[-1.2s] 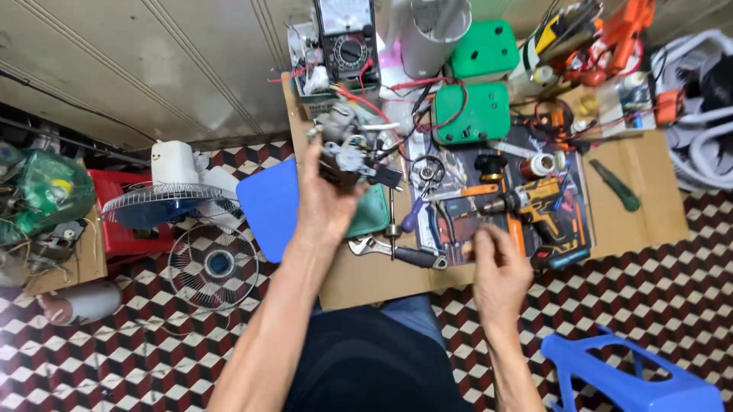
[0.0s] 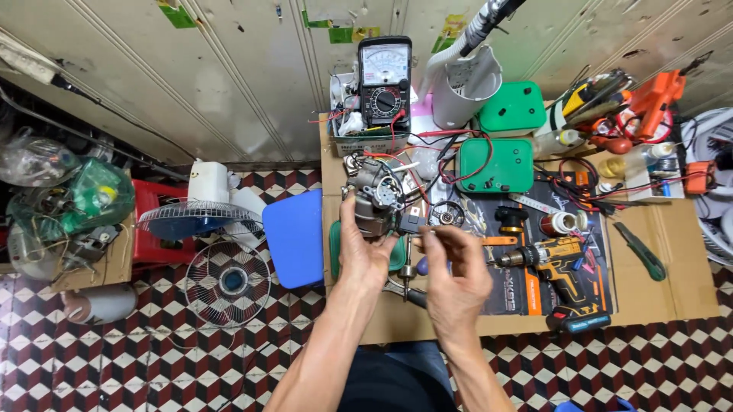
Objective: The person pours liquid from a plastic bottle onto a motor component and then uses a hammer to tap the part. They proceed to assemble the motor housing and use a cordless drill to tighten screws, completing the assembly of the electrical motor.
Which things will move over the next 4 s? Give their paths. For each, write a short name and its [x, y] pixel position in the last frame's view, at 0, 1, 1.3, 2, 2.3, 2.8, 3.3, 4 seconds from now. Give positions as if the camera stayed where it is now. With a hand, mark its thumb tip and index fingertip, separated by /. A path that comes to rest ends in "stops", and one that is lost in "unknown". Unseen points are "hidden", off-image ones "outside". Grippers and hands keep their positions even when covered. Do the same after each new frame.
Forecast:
gray metal fan motor with wires: [376, 197] [391, 194] [395, 192] [404, 206] [401, 203] [392, 200] [385, 193] [396, 202]
left hand: [352, 197]/[367, 197] [372, 196]/[370, 207] [374, 196]/[372, 211] [383, 197]/[399, 205] [377, 193]/[397, 200] [370, 198]/[390, 206] [361, 193]/[379, 192] [373, 203]/[365, 211]
right hand: [430, 237]/[437, 230] [408, 234]/[406, 212] [410, 240]/[402, 209] [425, 240]/[407, 217] [434, 247]/[424, 223] [381, 244]/[388, 250] [412, 264]/[405, 268] [438, 209]/[440, 193]

